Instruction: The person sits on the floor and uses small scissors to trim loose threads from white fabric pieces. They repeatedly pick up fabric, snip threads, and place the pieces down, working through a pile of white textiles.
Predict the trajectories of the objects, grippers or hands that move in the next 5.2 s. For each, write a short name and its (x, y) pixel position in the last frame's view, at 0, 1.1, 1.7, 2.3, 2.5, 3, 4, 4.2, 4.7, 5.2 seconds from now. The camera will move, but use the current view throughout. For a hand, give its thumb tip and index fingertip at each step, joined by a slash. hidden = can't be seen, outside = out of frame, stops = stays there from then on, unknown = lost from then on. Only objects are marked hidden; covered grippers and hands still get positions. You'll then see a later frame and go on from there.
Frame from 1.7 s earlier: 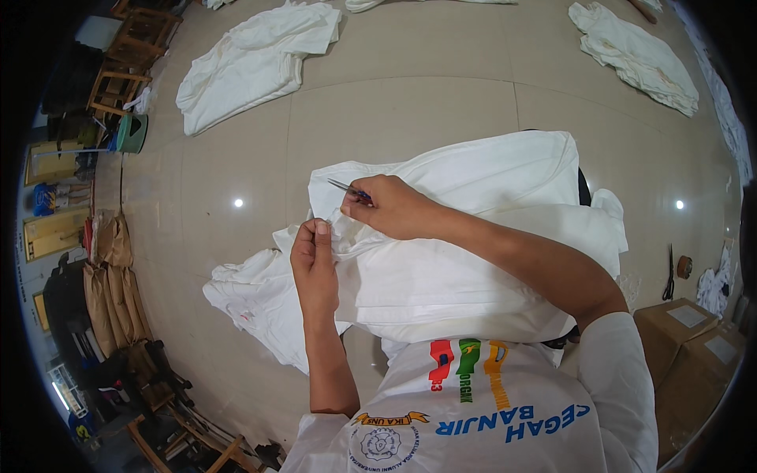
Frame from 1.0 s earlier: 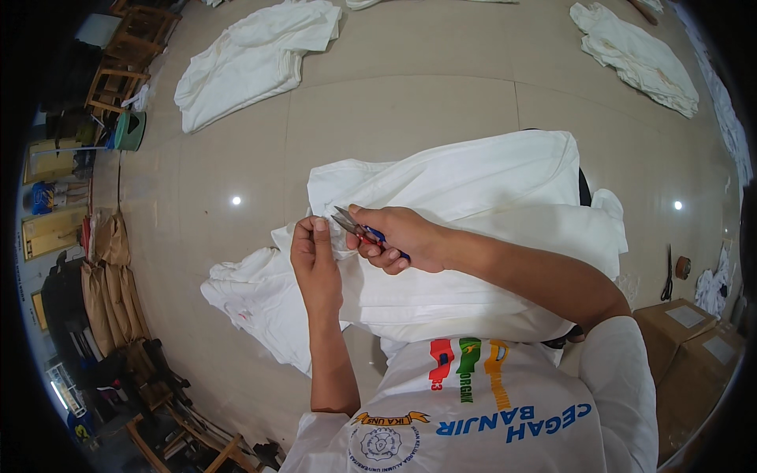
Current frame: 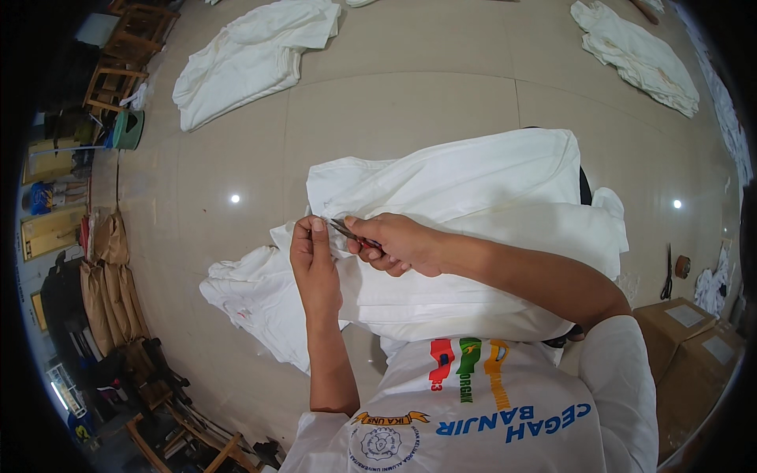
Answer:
small thread snips with red and blue handles: (357, 238) (353, 237) (346, 232) (364, 231) (366, 229) (359, 237) (364, 237) (370, 234) (371, 226) (372, 235)
left hand: (315, 221)/(326, 224) (315, 220)/(325, 225) (317, 221)/(329, 227) (339, 225)/(330, 219) (333, 222)/(329, 223) (313, 222)/(320, 225) (327, 230)/(326, 227) (321, 227)/(323, 226) (335, 232)/(331, 223) (333, 230)/(333, 231)
right hand: (349, 216)/(360, 252) (346, 218)/(358, 254) (343, 218)/(355, 250) (357, 211)/(365, 248) (360, 210)/(367, 246) (350, 216)/(359, 256) (356, 219)/(363, 256) (362, 215)/(366, 252) (364, 203)/(360, 245) (364, 213)/(365, 253)

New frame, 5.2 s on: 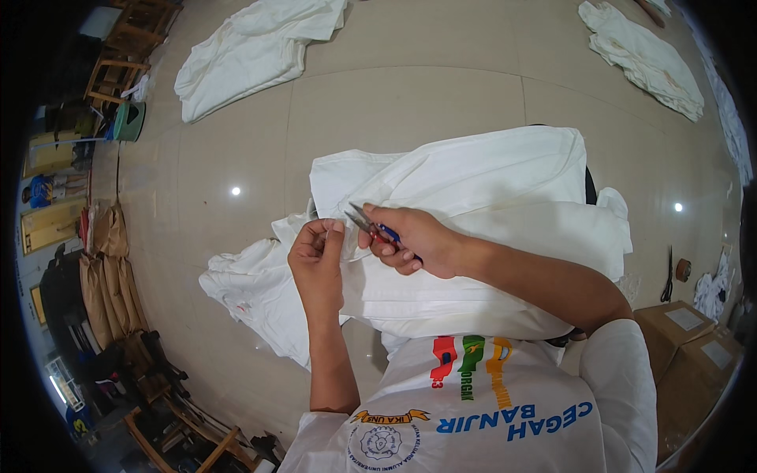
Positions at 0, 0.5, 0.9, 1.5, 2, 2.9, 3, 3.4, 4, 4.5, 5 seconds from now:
small thread snips with red and blue handles: (377, 229) (373, 244) (372, 244) (364, 239) (363, 242) (353, 235) (360, 238) (362, 243) (354, 236) (342, 214) (386, 196)
white garment: (466, 221) (466, 222) (466, 223) (466, 225) (466, 224) (466, 223) (466, 223) (465, 224) (466, 225) (468, 221) (466, 254)
right hand: (369, 207)/(369, 248) (363, 222)/(366, 260) (361, 220)/(364, 258) (357, 212)/(361, 252) (356, 218)/(362, 256) (350, 220)/(360, 252) (353, 220)/(362, 253) (354, 224)/(362, 260) (352, 220)/(360, 255) (347, 232)/(335, 212) (365, 207)/(365, 201)

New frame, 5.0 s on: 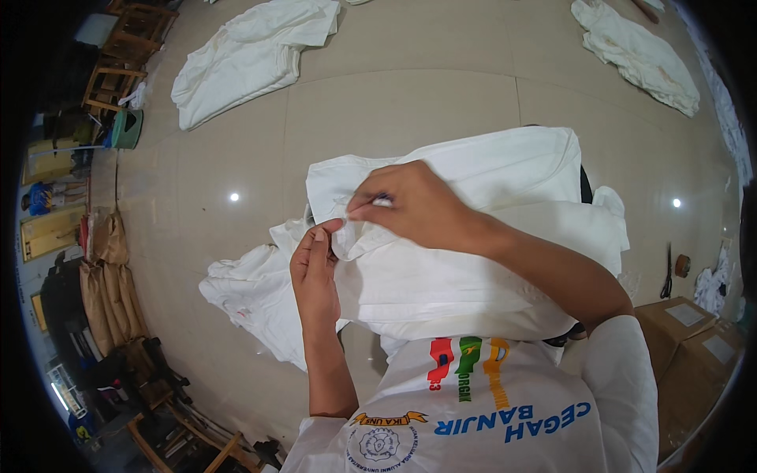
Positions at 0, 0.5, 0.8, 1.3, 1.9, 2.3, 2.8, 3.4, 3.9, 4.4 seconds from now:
small thread snips with red and blue handles: (380, 201) (658, 244) (663, 291) (521, 161) (383, 214) (385, 214) (390, 214) (376, 251) (373, 245) (382, 213)
white garment: (461, 257) (461, 230) (462, 231) (458, 232) (464, 228) stops
left hand: (320, 231)/(335, 223) (344, 223)/(338, 218) (352, 225)/(350, 226) (347, 227)/(344, 224) (346, 228)/(350, 215) (353, 231)/(356, 223) (344, 227)/(347, 229) (338, 225)/(342, 231) stops
right hand: (360, 212)/(359, 206) (646, 234)/(644, 235) (651, 284)/(657, 284) (504, 158)/(501, 149) (371, 233)/(365, 228) (375, 231)/(369, 229) (380, 228)/(371, 236) (372, 222)/(365, 264) (371, 220)/(369, 257) (356, 247)/(377, 233)

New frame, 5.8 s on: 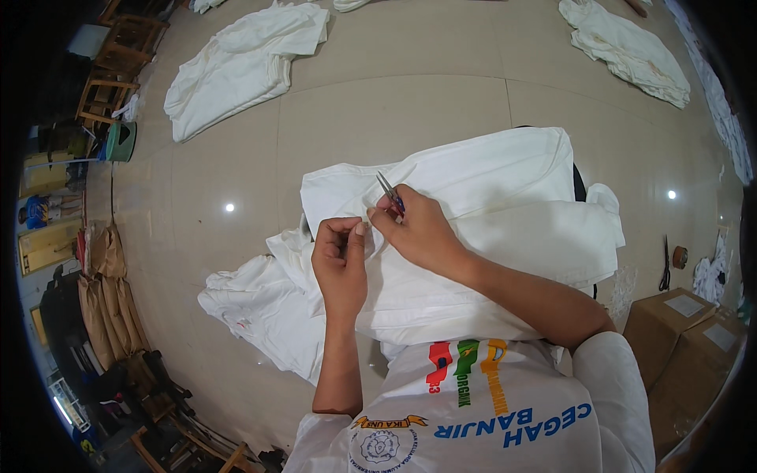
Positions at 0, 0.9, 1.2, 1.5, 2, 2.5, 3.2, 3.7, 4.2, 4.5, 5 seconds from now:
small thread snips with red and blue handles: (393, 195) (398, 243) (395, 239) (392, 238) (389, 237) (383, 249) (644, 261) (450, 200) (386, 211) (383, 213) (376, 250)
white garment: (464, 232) (462, 224) (463, 222) (462, 222) (463, 221) (470, 222) (456, 234) (448, 249) (462, 226) stops
left hand: (360, 227)/(358, 225) (355, 233)/(354, 228) (359, 238)/(357, 233) (359, 240)/(358, 234) (358, 240)/(356, 236) (363, 247)/(339, 223) (357, 230)/(352, 220) (340, 226)/(339, 228) (344, 239)/(335, 230) (353, 241)/(349, 235) (353, 251)/(354, 256)
right hand: (375, 210)/(389, 219) (395, 224)/(391, 265) (389, 220)/(389, 259) (387, 221)/(391, 256) (386, 223)/(392, 254) (376, 263)/(369, 252) (640, 257)/(643, 260) (431, 204)/(439, 201) (371, 238)/(374, 239) (369, 239)/(369, 239) (375, 258)/(363, 239)

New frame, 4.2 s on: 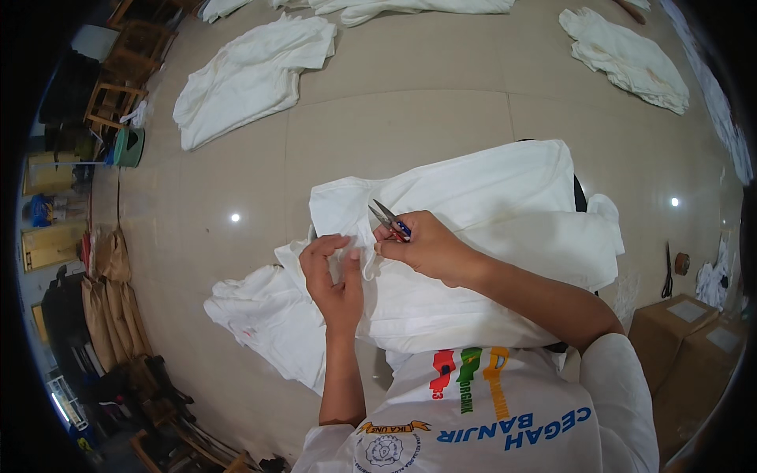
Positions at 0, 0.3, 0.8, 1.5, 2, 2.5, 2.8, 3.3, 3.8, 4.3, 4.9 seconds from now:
small thread snips with red and blue handles: (394, 222) (391, 223) (384, 259) (659, 223) (580, 163) (598, 194) (589, 222) (591, 238) (582, 250) (599, 234) (586, 234)
white garment: (467, 236) (467, 238) (470, 235) (484, 240) (482, 235) (506, 241) (481, 239) stops
left hand: (353, 249)/(344, 240) (362, 251)/(357, 245) (362, 261)/(362, 265) (372, 243)/(362, 216) (281, 244)/(282, 227) (454, 214)/(455, 200) (567, 236)/(558, 216) (555, 223)/(554, 226) (554, 225)/(555, 228) (554, 231)/(554, 226) (554, 237)/(554, 226)
right hand: (379, 247)/(381, 249) (377, 249)/(377, 249) (383, 267)/(371, 248) (648, 221)/(646, 219) (567, 167)/(574, 160) (569, 202)/(577, 196) (559, 230)/(573, 217) (563, 242)/(576, 223) (561, 243)/(575, 230) (583, 230)/(583, 230) (573, 227)/(579, 223)

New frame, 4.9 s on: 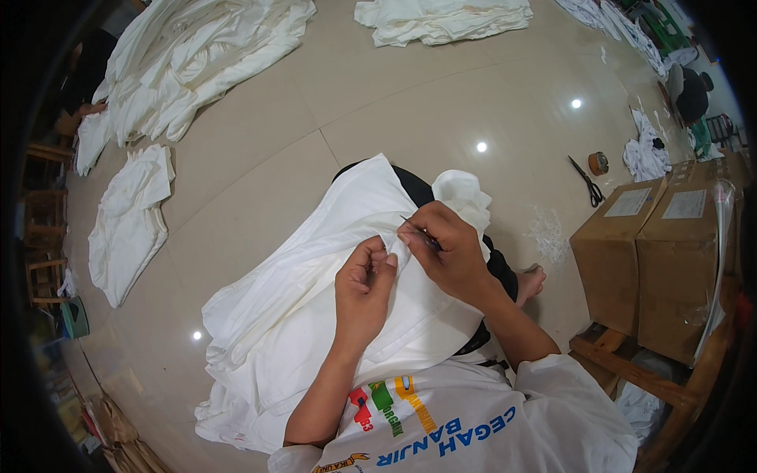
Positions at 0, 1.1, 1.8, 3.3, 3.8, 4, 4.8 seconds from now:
small thread snips with red and blue handles: (425, 235) (435, 231) (409, 275) (424, 231) (423, 244) (414, 247) (422, 231)
left hand: (393, 257)/(391, 245) (383, 242)/(384, 242) (378, 241)/(383, 244) (386, 243)/(388, 247) stops
right hand: (406, 238)/(411, 230) (417, 233)/(411, 226) (417, 251)/(395, 284) (403, 247)/(405, 241) (407, 249)/(402, 232) (411, 254)/(405, 239) (402, 240)/(404, 237)

